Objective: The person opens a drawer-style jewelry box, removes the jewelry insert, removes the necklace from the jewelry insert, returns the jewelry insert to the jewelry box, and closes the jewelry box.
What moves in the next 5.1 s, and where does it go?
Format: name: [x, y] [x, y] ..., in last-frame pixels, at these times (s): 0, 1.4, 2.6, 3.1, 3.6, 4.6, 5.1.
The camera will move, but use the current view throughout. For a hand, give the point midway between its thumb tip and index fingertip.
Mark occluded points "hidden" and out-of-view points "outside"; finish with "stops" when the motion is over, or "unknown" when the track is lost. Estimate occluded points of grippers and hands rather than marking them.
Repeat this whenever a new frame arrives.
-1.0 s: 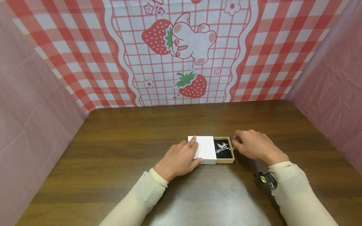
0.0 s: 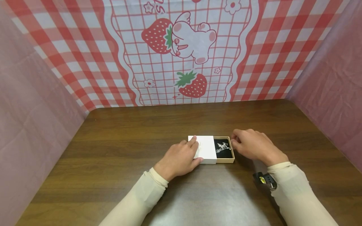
right hand: [234, 142] [228, 146] [227, 149] stops

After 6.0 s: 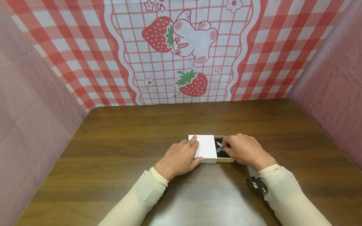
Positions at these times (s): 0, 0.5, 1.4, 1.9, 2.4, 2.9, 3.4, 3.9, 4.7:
silver necklace: [220, 148] [219, 147] [219, 147] [219, 147] [219, 146] [219, 146] [220, 144] [223, 140] [237, 134]
right hand: [227, 149] [227, 149] [229, 149] [228, 150] [227, 148] [229, 143] [229, 137] [234, 130] [251, 119]

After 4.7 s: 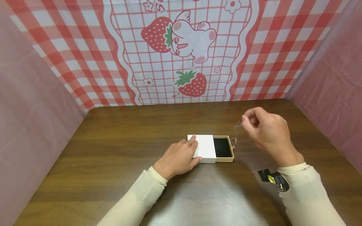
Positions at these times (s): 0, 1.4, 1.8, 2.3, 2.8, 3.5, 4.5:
silver necklace: [236, 134] [255, 128] [262, 126] [261, 129] [261, 131] [259, 135] [257, 141]
right hand: [250, 119] [273, 113] [277, 113] [276, 116] [275, 118] [274, 120] [271, 128]

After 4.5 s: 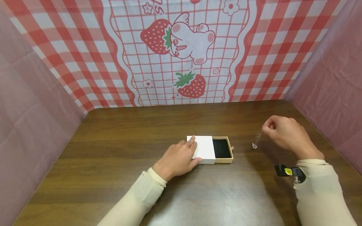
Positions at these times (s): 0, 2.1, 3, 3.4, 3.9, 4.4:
right hand: [270, 129] [257, 134] [237, 141] [233, 143] [231, 147] [231, 148]

